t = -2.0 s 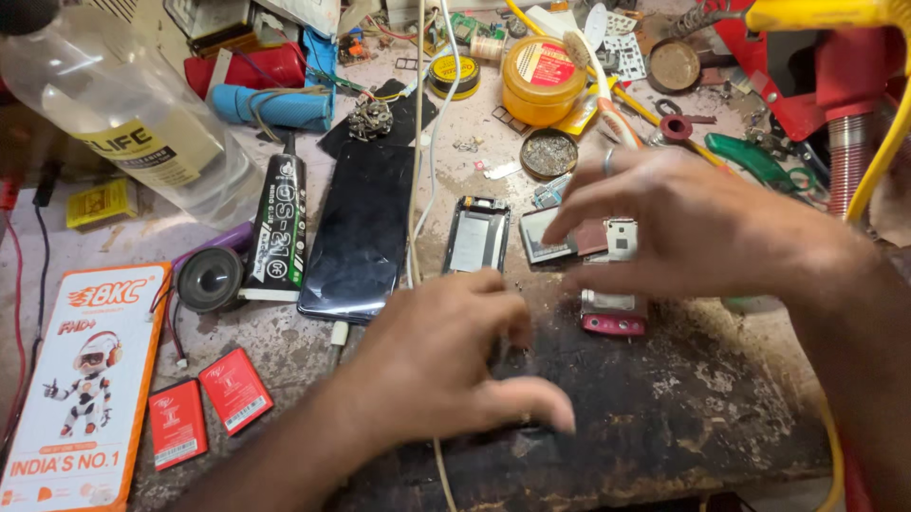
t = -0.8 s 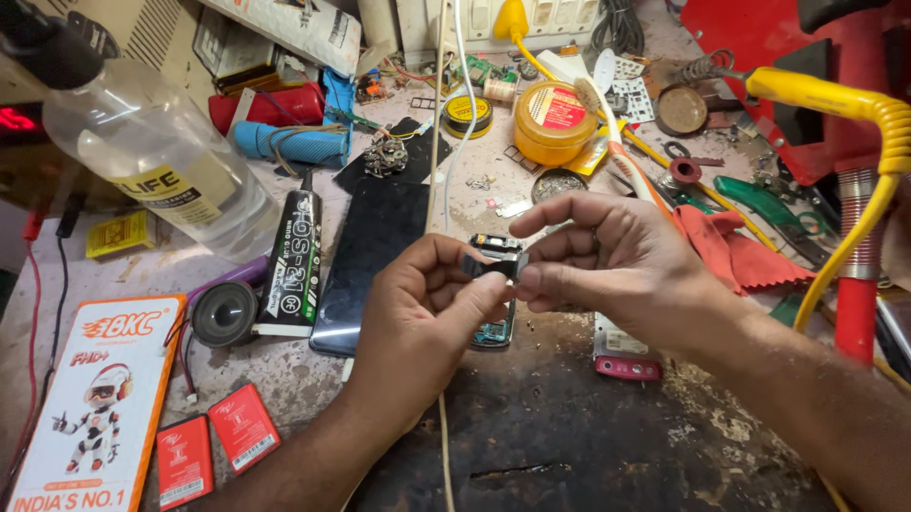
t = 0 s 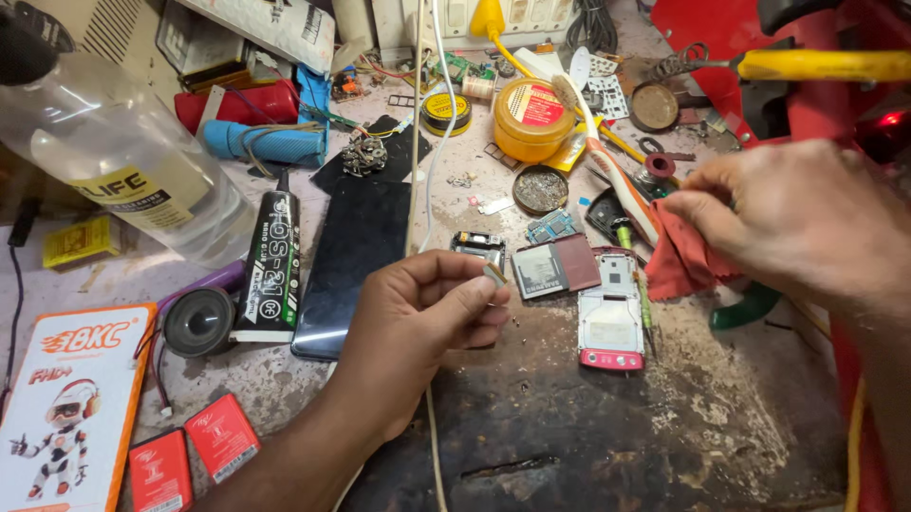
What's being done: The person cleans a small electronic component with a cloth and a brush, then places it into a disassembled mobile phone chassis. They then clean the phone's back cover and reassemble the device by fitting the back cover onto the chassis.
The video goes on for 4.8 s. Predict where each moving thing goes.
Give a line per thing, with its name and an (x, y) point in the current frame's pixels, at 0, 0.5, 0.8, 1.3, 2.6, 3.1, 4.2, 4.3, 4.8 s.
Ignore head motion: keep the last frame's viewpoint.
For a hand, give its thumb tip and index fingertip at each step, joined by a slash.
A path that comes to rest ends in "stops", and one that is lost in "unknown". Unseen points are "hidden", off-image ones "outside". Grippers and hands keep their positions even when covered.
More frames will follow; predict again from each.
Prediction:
small black flex cable connector: (494, 274) (497, 272) (498, 274) (501, 277) (449, 255) (468, 263) (494, 279) stops
red cleaning cloth: (683, 256) (550, 311) (530, 313) (523, 319) hidden outside (553, 309) (562, 316) (548, 316)
left hand: (484, 283)/(491, 277) (490, 277)/(497, 272) (494, 284)/(504, 283) (491, 281)/(504, 280) (441, 262)/(447, 254) (459, 262)/(467, 265) (486, 282)/(500, 275) stops
right hand: (664, 192)/(677, 189) (562, 268)/(541, 264) (526, 294)/(518, 287) (523, 287)/(513, 271) (774, 173)/(833, 58) (905, 166)/outside (534, 280)/(522, 264) (538, 280)/(520, 269) (529, 284)/(510, 280)

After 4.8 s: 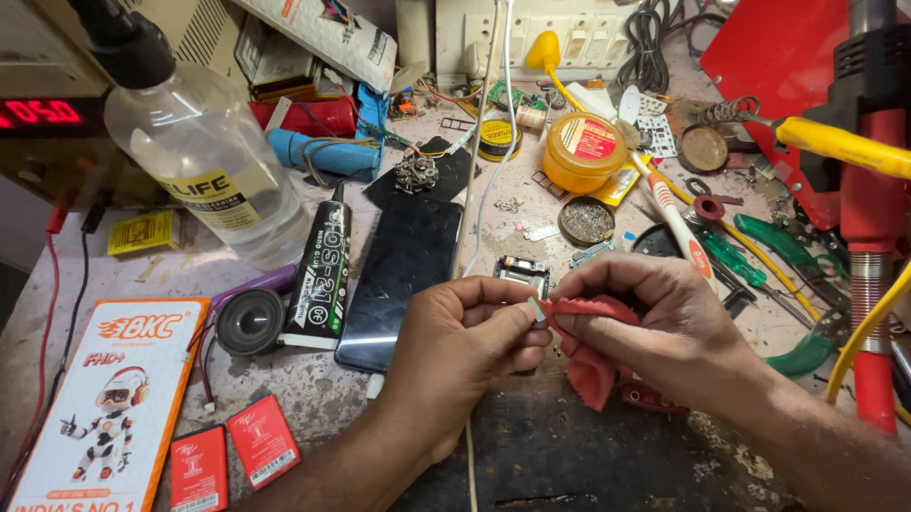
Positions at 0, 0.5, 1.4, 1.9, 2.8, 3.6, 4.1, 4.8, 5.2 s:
small black flex cable connector: (537, 309) (544, 308) hidden hidden (550, 304) (562, 307) (557, 318) (553, 304) (526, 308)
red cleaning cloth: (592, 348) (585, 361) (580, 361) (582, 357) (705, 246) stops
left hand: (532, 305)/(541, 302) (535, 314)/(545, 309) (546, 324)/(516, 258) (549, 330)/(520, 249) (535, 302)/(511, 258) (534, 303)/(521, 262) (542, 311)/(525, 271) (555, 326)/(532, 261) (520, 314)/(517, 275)
right hand: (573, 314)/(553, 308) (563, 321)/(549, 312) (564, 313)/(551, 311) (563, 308)/(551, 307) (608, 287)/(605, 236) (591, 284)/(571, 268) (578, 321)/(563, 303) (581, 303)/(564, 287) (655, 203)/(657, 194)

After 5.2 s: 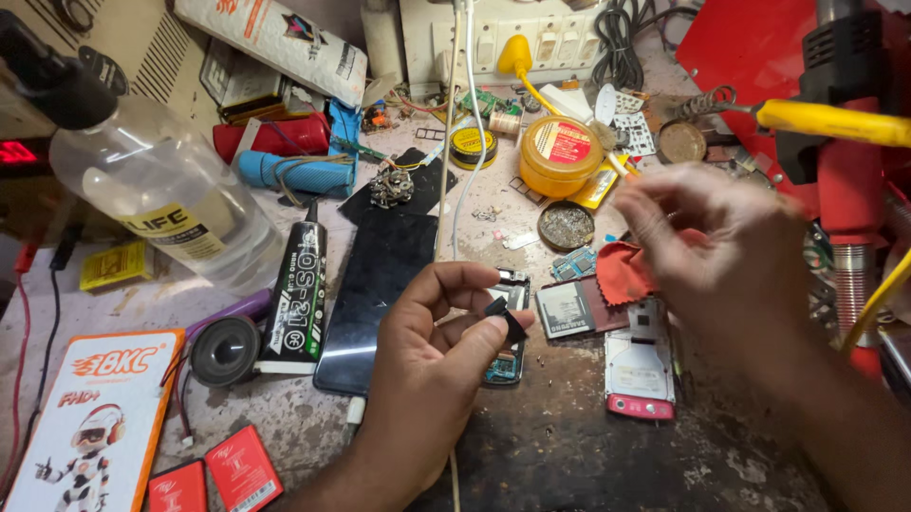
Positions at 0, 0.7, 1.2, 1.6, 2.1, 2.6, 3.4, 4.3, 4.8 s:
small black flex cable connector: (505, 320) (525, 320) (540, 320) (535, 315) (478, 275) (477, 274) (477, 277) stops
orange and white toothbrush: (621, 164) (677, 205) (600, 265) (586, 272) (576, 281) (574, 273) (573, 283) (569, 291) (560, 290)
left hand: (500, 327)/(496, 286) (519, 323)/(492, 247) (526, 346)/(463, 214) (530, 335)/(514, 270) (475, 290)/(453, 253) (473, 284)/(469, 243) (479, 291)/(467, 230) (478, 300)/(469, 237) (491, 310)/(472, 235)
right hand: (631, 205)/(633, 196) (679, 215)/(654, 196) (565, 332)/(549, 317) (553, 334)/(561, 336) (606, 300)/(573, 266) (627, 283)/(580, 255) (595, 299)/(562, 268) (602, 299)/(566, 279) (582, 305)/(554, 281)

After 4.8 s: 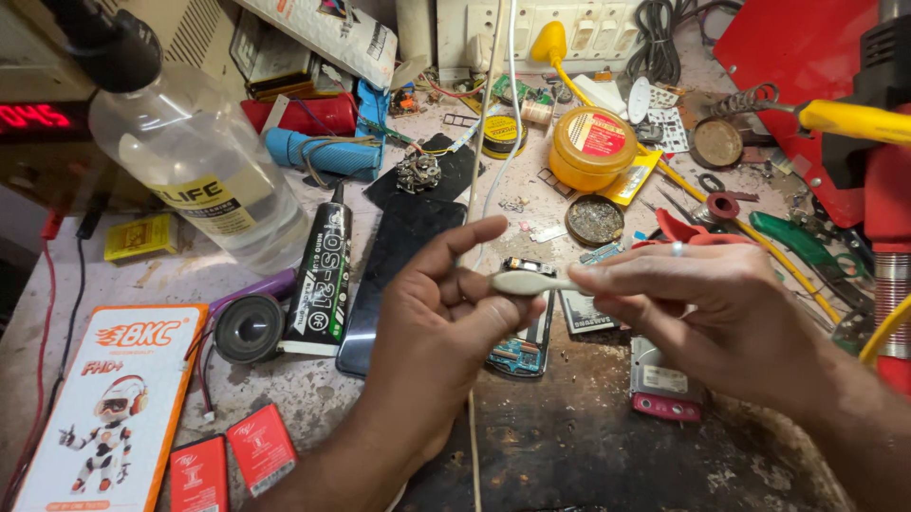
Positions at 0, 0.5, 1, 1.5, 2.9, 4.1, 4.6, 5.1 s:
small black flex cable connector: (504, 274) (502, 269) hidden hidden (502, 269) (565, 337) (561, 337) (555, 337)
orange and white toothbrush: (598, 284) (604, 277) (600, 275) (589, 278) (602, 270) (723, 249) stops
left hand: (519, 302)/(501, 225) (510, 282)/(473, 216) (501, 276)/(466, 219) (504, 289)/(469, 211) (505, 277)/(474, 219) (548, 341)/(530, 263) (541, 336)/(519, 260) (534, 333)/(513, 263)
right hand: (611, 301)/(584, 276) (612, 297)/(585, 263) (600, 299)/(576, 265) (597, 298)/(577, 269) (618, 289)/(591, 257) (584, 358)/(554, 322) (585, 348)/(556, 320) (578, 347)/(549, 319)

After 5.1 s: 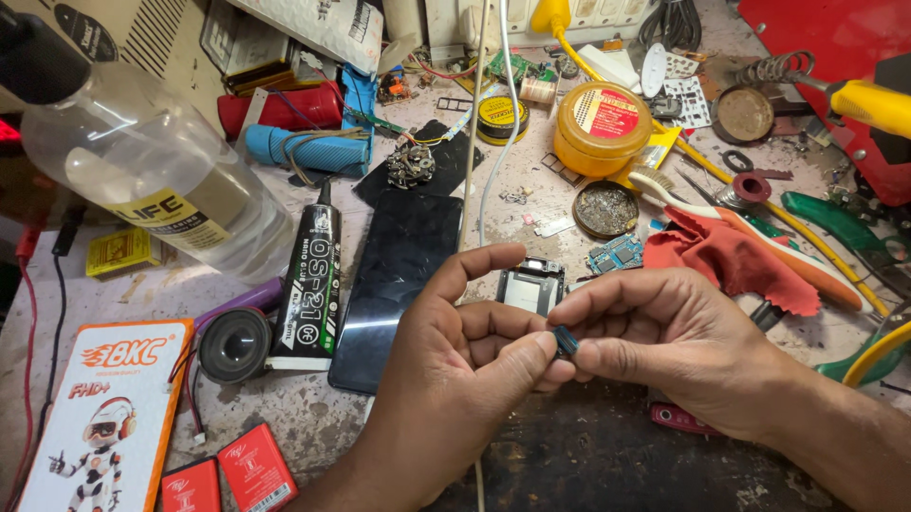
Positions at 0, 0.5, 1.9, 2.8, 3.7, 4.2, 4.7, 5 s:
small black flex cable connector: (564, 341) (565, 343) (597, 302) (578, 286) (557, 313) (548, 326) stops
black phone chassis with blue circuit board: (528, 297) (528, 297) (528, 297) (537, 286) (563, 328) (561, 351) (562, 362) (567, 364)
left hand: (539, 341)/(516, 262) (540, 342)/(517, 258) (578, 374)/(498, 260) (526, 330)/(515, 244) (541, 337)/(550, 267) (535, 340)/(532, 287) (533, 334)/(531, 289) (525, 340)/(518, 254)
right hand: (589, 352)/(558, 320) (592, 350)/(561, 321) (615, 286)/(607, 265) (608, 291)/(588, 268) (586, 342)/(572, 307) (575, 346)/(559, 319) (574, 347)/(561, 326) (571, 348)/(559, 326)

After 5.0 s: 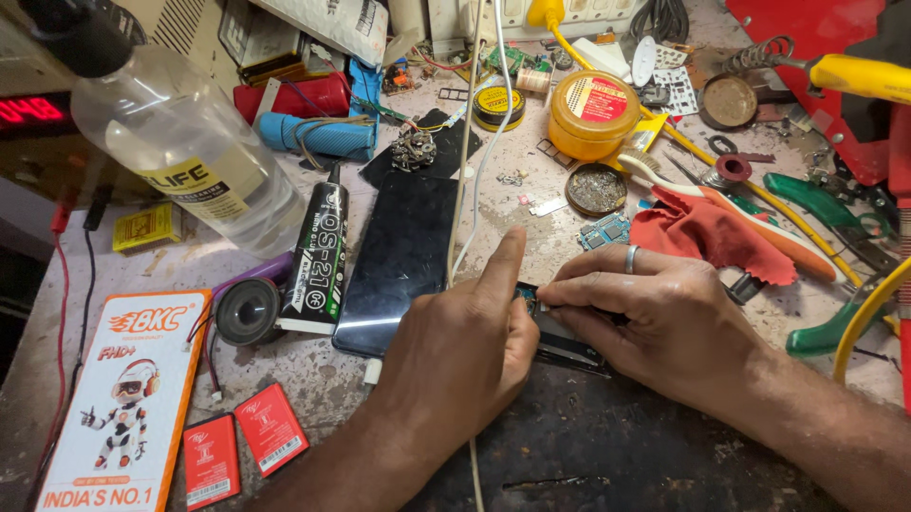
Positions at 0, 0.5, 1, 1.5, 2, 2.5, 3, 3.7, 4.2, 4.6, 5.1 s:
small black flex cable connector: (541, 303) (545, 296) (548, 288) (552, 280) (564, 262) (552, 279) (562, 283) stops
black phone chassis with blue circuit board: (558, 330) (554, 328) (556, 322) (564, 309) (574, 302) (575, 313) (578, 313) stops
left hand: (519, 309)/(513, 229) (517, 304)/(515, 262) (514, 288)/(515, 252) (525, 291)/(520, 264) (523, 284)/(533, 247) (534, 293)/(545, 252) (539, 292)/(552, 251) (546, 300)/(556, 253) stops
right hand: (563, 317)/(551, 296) (561, 319)/(542, 297) (563, 310)/(543, 287) (569, 294)/(559, 265) (578, 285)/(573, 251) (580, 309)/(569, 277) (586, 328)/(566, 289) (585, 317)/(578, 285) (602, 332)/(579, 288) (596, 328)/(577, 285) (589, 330)/(573, 283)

